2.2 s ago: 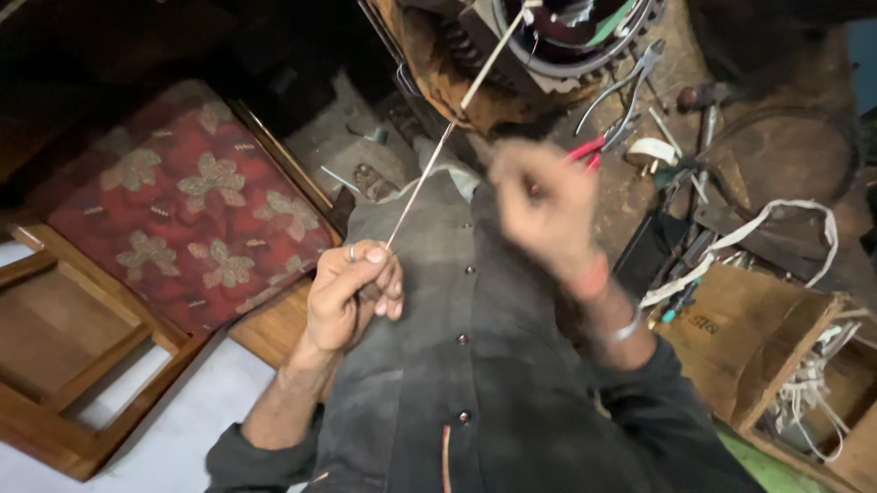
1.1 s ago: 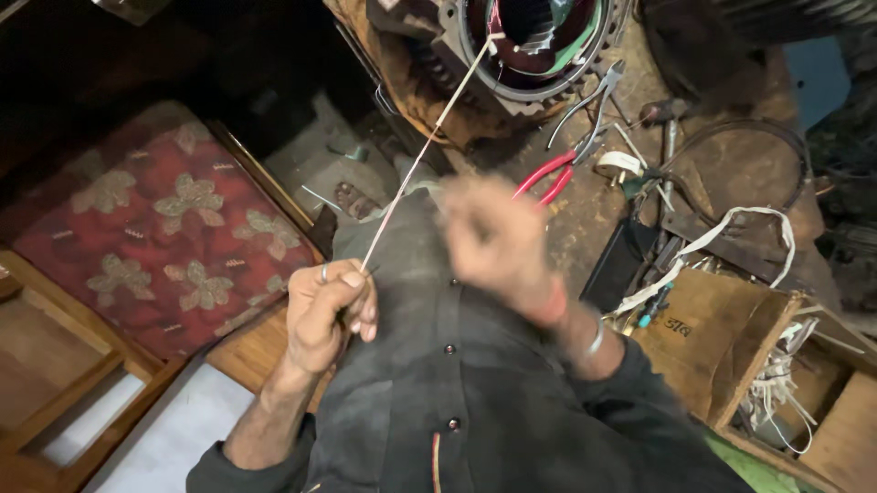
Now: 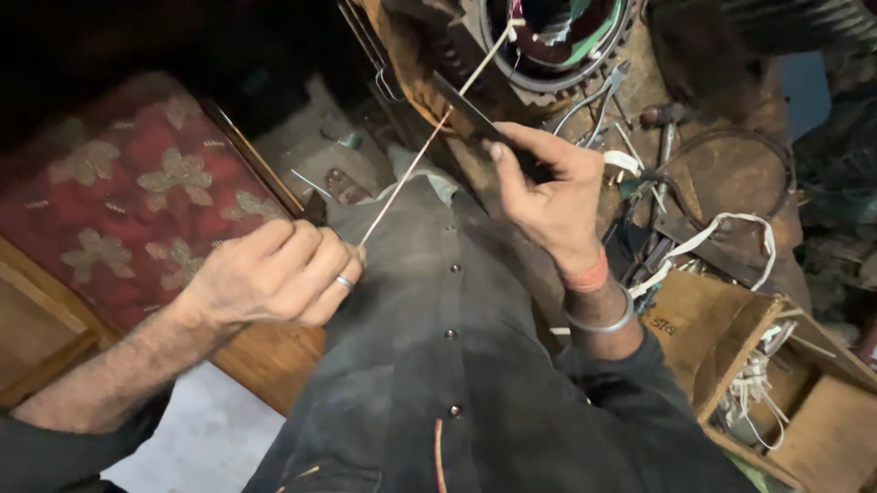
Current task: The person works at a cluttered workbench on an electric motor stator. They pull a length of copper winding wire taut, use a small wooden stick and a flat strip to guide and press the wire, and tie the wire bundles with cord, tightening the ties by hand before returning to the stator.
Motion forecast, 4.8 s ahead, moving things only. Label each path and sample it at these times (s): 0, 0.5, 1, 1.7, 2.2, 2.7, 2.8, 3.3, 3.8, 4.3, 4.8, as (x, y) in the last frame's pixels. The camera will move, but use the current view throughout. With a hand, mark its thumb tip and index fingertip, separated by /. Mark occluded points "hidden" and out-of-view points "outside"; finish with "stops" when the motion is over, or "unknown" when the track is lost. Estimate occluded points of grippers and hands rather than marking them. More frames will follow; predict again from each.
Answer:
flat dark metal strip: (486, 126) (479, 125) (417, 244) (386, 249) (435, 220) (459, 208) (469, 187) (464, 178) (459, 170) (458, 175) (458, 179)
copper lead wire with white sleeve: (448, 114) (446, 110) (444, 111) (444, 117) (443, 113) (439, 112) (439, 103) (422, 143) (415, 49) (442, 117) (443, 111)
left hand: (350, 235)/(324, 254) (353, 237)/(320, 263) (319, 254)/(326, 281) (343, 254)/(332, 291) (351, 268)/(346, 309) (338, 260)/(334, 304) (337, 263)/(331, 305) (330, 271)/(326, 302) (270, 125)/(223, 84) (335, 251)/(319, 300) (330, 251)/(312, 297)
right hand: (485, 173)/(479, 153) (475, 176)/(466, 168) (436, 240)/(433, 225) (426, 240)/(421, 231) (449, 198)/(443, 182) (456, 188)/(453, 164) (456, 182)/(453, 161) (442, 207)/(440, 190) (463, 188)/(467, 169) (447, 207)/(443, 211) (435, 220)/(431, 217)

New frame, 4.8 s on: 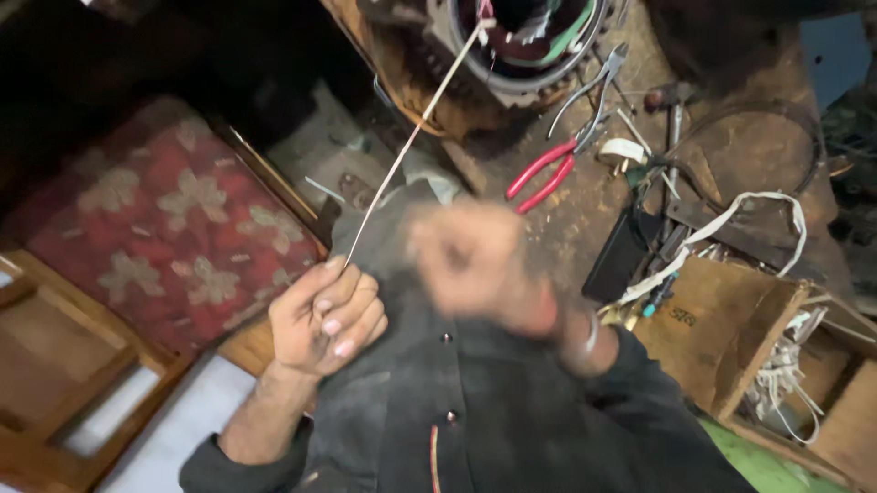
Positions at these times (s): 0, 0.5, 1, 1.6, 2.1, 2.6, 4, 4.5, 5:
electric motor stator: (528, 30) (528, 30) (528, 30) (528, 30) (528, 30) outside outside outside outside
flat dark metal strip: (452, 183) (452, 187) (400, 260) (399, 289) (582, 152) (596, 147) hidden hidden hidden
copper lead wire with white sleeve: (422, 120) (392, 63) (429, 122) (426, 127) (411, 110) (411, 110) (604, 88) (514, 137) (497, 146)
left hand: (331, 264)/(317, 309) (265, 154)/(237, 143) (341, 260)/(331, 302) (326, 277)/(338, 310) (118, 36)/(141, 79) outside (419, 26)/(457, 45) (394, 24)/(431, 64) (380, 35)/(417, 73)
right hand: (429, 227)/(425, 224) (465, 208)/(465, 192) (426, 227)/(419, 218) (437, 266)/(430, 258) (561, 156)/(600, 139) (495, 114)/(552, 85) (582, 153)/(589, 146) (500, 177)/(497, 161) (490, 179)/(480, 164)

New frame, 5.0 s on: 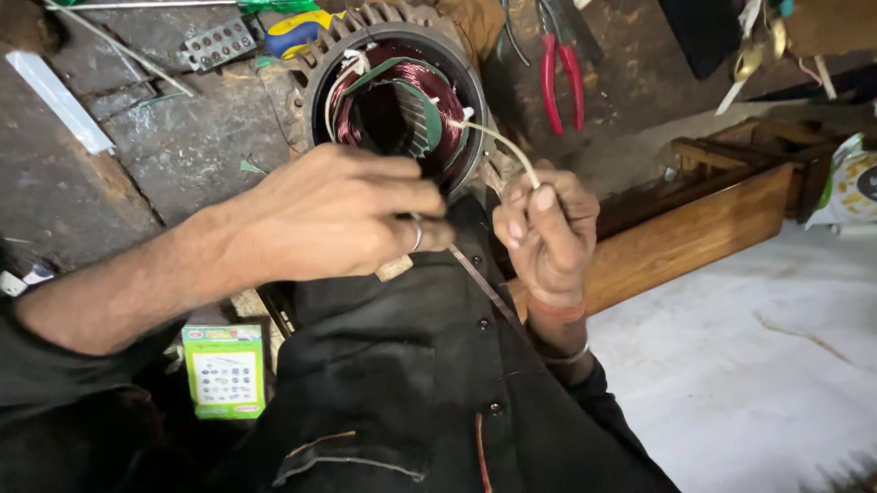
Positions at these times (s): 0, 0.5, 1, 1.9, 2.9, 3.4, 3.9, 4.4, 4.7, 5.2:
electric motor stator: (392, 112) (404, 126) (399, 116) (393, 109) stops
copper lead wire with white sleeve: (536, 182) (562, 116) (565, 117) (551, 86) (547, 133) (486, 173) (478, 186) (468, 188) (471, 186) (474, 179)
copper lead wire with white sleeve: (452, 249) (452, 249) (452, 249) (452, 249) (444, 242) (482, 202) (484, 194) (474, 194) stops
left hand: (410, 251)/(447, 233) (464, 140)/(463, 113) (444, 115)/(454, 86) (445, 123)/(451, 68) (428, 226)/(449, 203) (455, 216)/(471, 190) (465, 194)/(446, 161) (460, 191)/(456, 162) (459, 193)/(452, 158) (467, 194)/(455, 156)
right hand: (552, 187)/(532, 185) (567, 128)/(561, 109) (570, 129)/(570, 91) (546, 84)/(559, 81) (548, 137)/(539, 109) (491, 179)/(487, 177) (486, 198)/(478, 180) (468, 194)/(468, 185) (474, 191)/(471, 188) (485, 190)/(469, 198)

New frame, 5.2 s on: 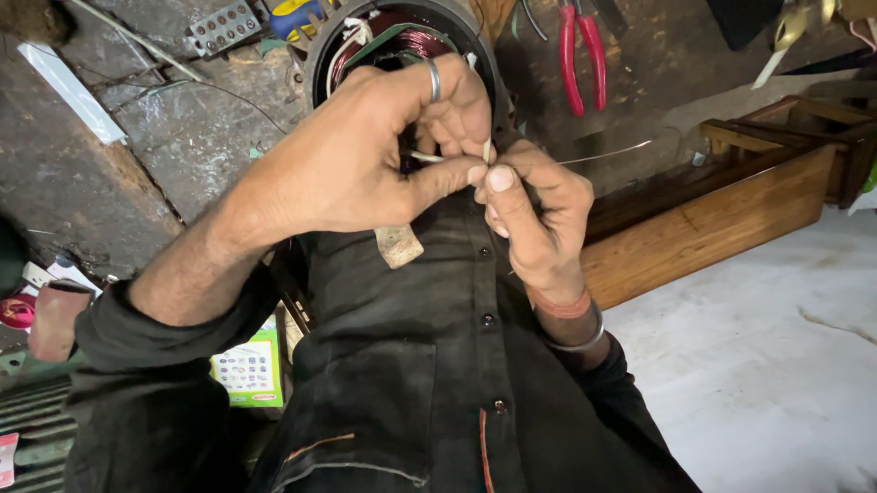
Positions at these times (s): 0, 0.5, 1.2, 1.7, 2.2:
left hand: (480, 176)/(466, 136) (477, 167)/(458, 133) (473, 158)/(429, 113) (475, 153)/(433, 104) (479, 148)/(437, 95)
right hand: (500, 173)/(483, 182) (501, 170)/(486, 187) (491, 168)/(494, 170) (494, 167)/(505, 155) (504, 180)/(504, 170)

